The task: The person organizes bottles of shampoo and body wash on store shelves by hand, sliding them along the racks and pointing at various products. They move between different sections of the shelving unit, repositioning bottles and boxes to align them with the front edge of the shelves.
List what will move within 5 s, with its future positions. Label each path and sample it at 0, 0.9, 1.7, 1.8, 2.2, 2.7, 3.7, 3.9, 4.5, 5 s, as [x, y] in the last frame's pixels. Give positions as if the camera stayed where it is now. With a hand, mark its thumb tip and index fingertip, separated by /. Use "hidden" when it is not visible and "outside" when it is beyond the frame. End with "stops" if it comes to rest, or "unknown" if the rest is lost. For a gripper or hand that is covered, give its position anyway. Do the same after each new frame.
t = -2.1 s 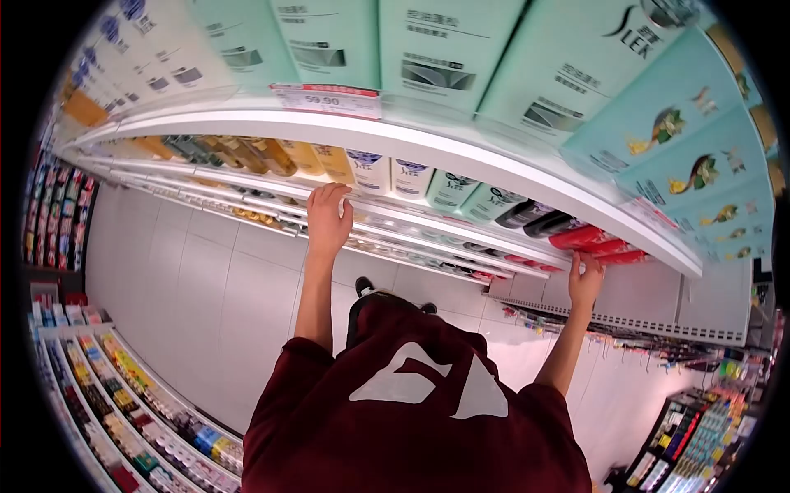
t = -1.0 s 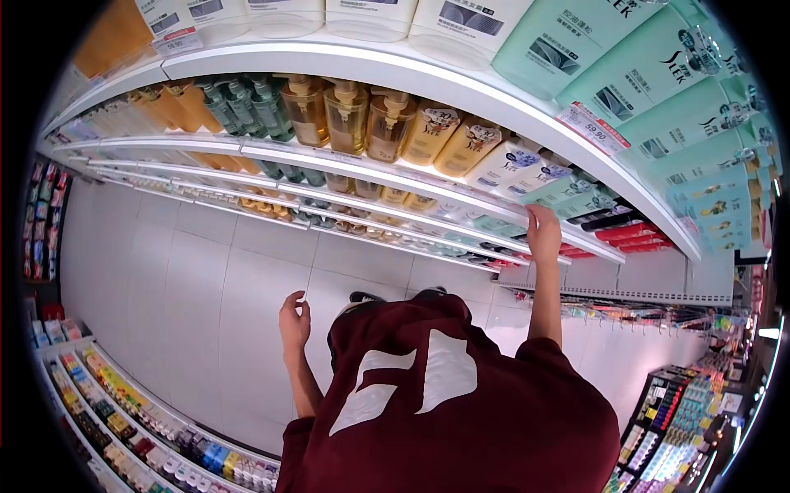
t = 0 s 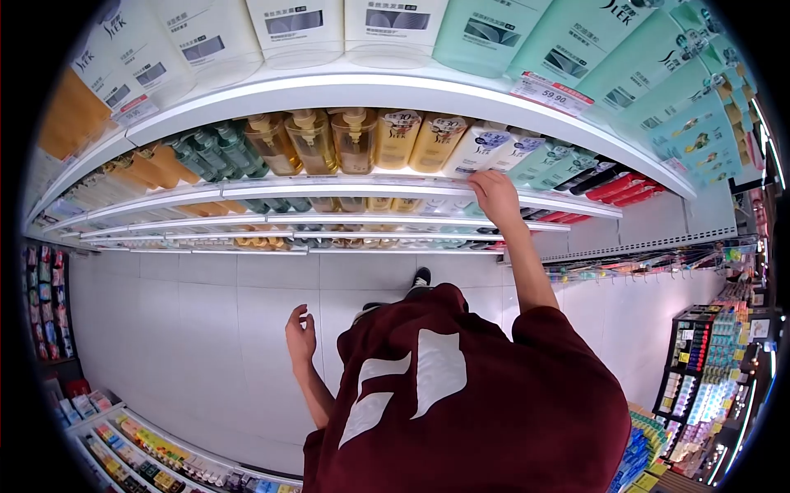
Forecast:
left hand: [308, 313]/[304, 303] [351, 294]/[346, 285] [409, 269]/[402, 260] [409, 271]/[402, 261] [373, 287]/[365, 279] [314, 348]/[306, 341] [230, 292]/[227, 285] [203, 225]/[202, 215] [201, 182]/[205, 172] [179, 163]/[180, 146]
right hand: [472, 182]/[471, 176] [528, 191]/[529, 184] [583, 201]/[580, 193] [581, 200]/[577, 192] [567, 192]/[568, 182] [385, 182]/[391, 162] [314, 180]/[329, 171] [305, 171]/[317, 163] [234, 184]/[239, 171] [230, 131]/[242, 132]

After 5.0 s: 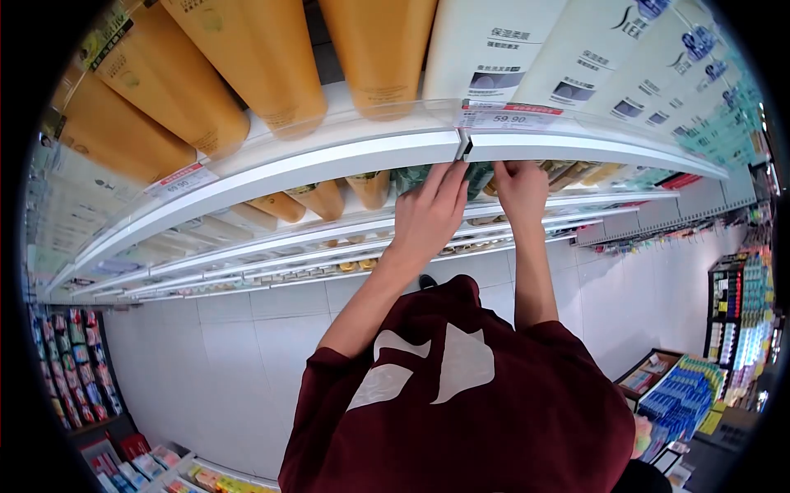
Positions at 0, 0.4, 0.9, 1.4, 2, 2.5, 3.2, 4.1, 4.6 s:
left hand: [458, 187]/[463, 166] [452, 161]/[452, 140] [442, 147]/[449, 132] [446, 139]/[449, 132] [448, 142]/[449, 139] [453, 144]/[452, 127] [310, 219]/[291, 189] [244, 342]/[232, 329] [227, 379]/[219, 372]
right hand: [496, 154]/[506, 157] [502, 149]/[506, 139] [509, 152]/[508, 148] [504, 152]/[505, 143] [500, 153]/[502, 139] [499, 152]/[501, 143] [381, 201]/[385, 163] [274, 266]/[260, 232] [227, 318]/[208, 302]

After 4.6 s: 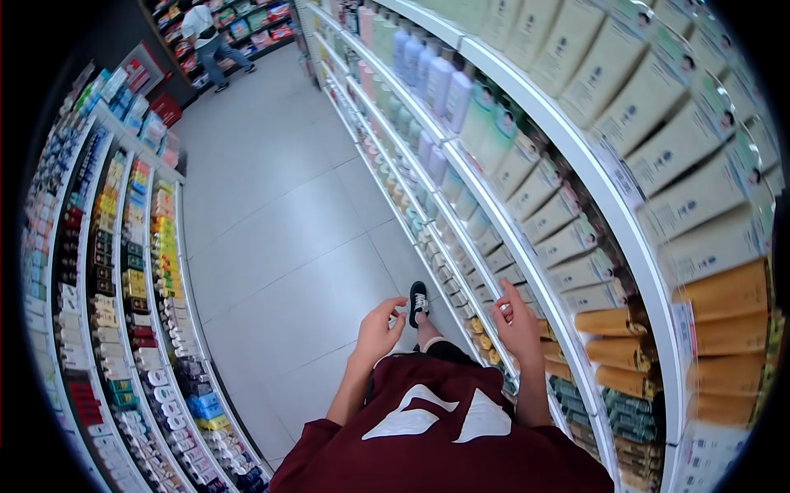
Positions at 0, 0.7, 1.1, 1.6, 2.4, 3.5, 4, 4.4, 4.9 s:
left hand: [403, 313]/[404, 298] [364, 211]/[365, 203] [358, 207]/[357, 201] [374, 138]/[379, 133] [409, 110]/[426, 96] [411, 114]/[429, 96] [398, 94]/[410, 76] [395, 89]/[405, 68] [396, 93]/[406, 71]
right hand: [495, 308]/[502, 278] [440, 193]/[441, 173] [433, 153]/[433, 137] [429, 134]/[435, 123] [415, 124]/[438, 104] [414, 121]/[439, 104] [407, 117]/[432, 102] [396, 98]/[419, 80] [396, 98]/[421, 82]

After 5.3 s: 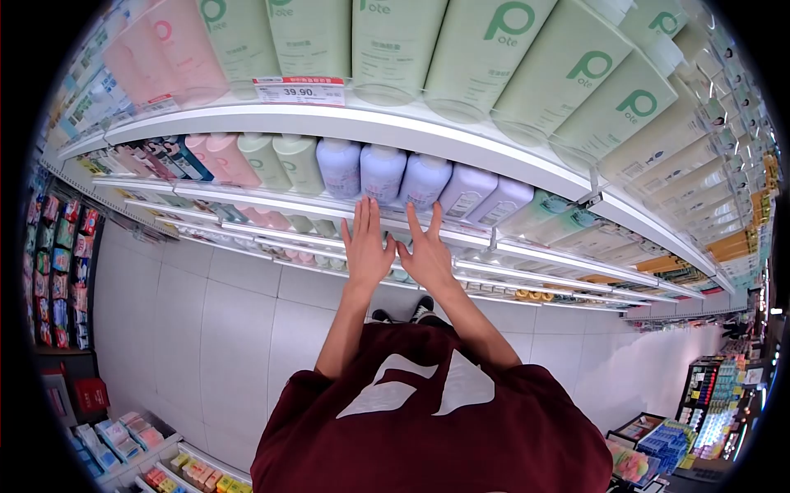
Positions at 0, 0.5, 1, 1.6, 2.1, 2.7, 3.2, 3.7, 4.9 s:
left hand: [387, 234]/[371, 197] [374, 193]/[357, 161] [391, 182]/[370, 153] [391, 181]/[371, 154] [393, 182]/[371, 154] [393, 187]/[371, 154] [395, 186]/[372, 155] [393, 189]/[372, 158] [351, 188]/[319, 172]
right hand: [402, 243]/[412, 201] [435, 194]/[455, 162] [427, 160]/[434, 156] [427, 153]/[430, 140] [421, 148]/[429, 137] [428, 191]/[430, 149] [432, 189]/[432, 148] [431, 194]/[430, 149] [375, 257]/[363, 243]

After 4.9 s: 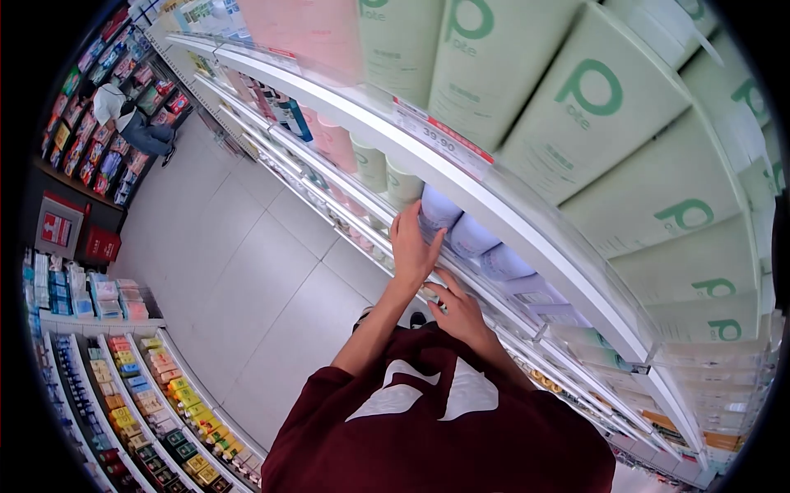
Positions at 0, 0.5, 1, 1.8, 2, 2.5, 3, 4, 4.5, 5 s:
left hand: [443, 228]/[420, 199] [369, 177]/[353, 152] [371, 176]/[361, 149] [367, 160]/[367, 125] [365, 160]/[365, 130] [361, 159]/[361, 129] [337, 165]/[336, 140] [322, 139]/[312, 120] [318, 140]/[311, 121] [262, 226]/[264, 216]
right hand: [431, 301]/[428, 283] [376, 231]/[383, 208] [396, 198]/[394, 203] [398, 193]/[411, 212] [396, 191]/[410, 211] [393, 189]/[410, 208] [391, 195]/[405, 211] [336, 151]/[349, 164] [335, 151]/[347, 164] [314, 170]/[321, 176]

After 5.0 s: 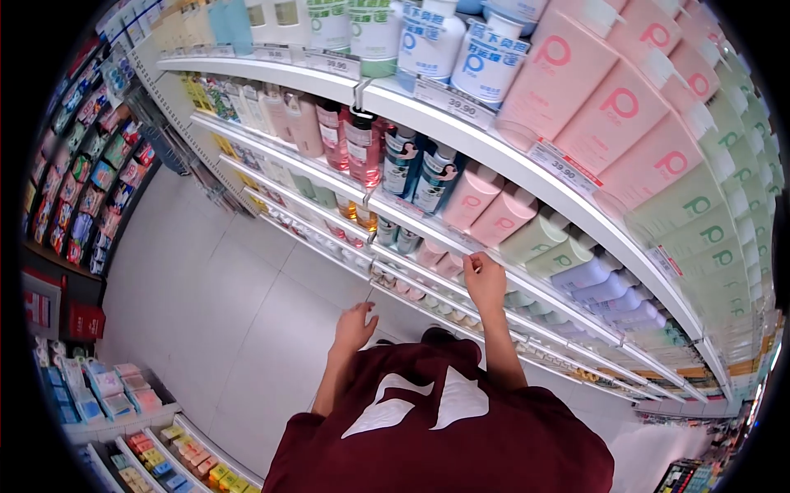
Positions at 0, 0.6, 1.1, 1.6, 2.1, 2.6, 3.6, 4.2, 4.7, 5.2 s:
left hand: [376, 315]/[371, 302] [324, 316]/[317, 305] [292, 224]/[290, 212] [305, 209]/[309, 198] [282, 208]/[291, 199] [246, 213]/[255, 203] [337, 159]/[358, 119] [344, 157]/[363, 125] [333, 150]/[349, 117] [324, 169]/[340, 140]
right hand: [467, 254]/[471, 258] [399, 210]/[399, 211] [348, 175]/[348, 170] [360, 170]/[374, 156] [359, 127]/[379, 115] [359, 114]/[384, 114] [368, 121]/[378, 125] [367, 119]/[370, 137] [367, 120]/[374, 123] [364, 121]/[375, 121]

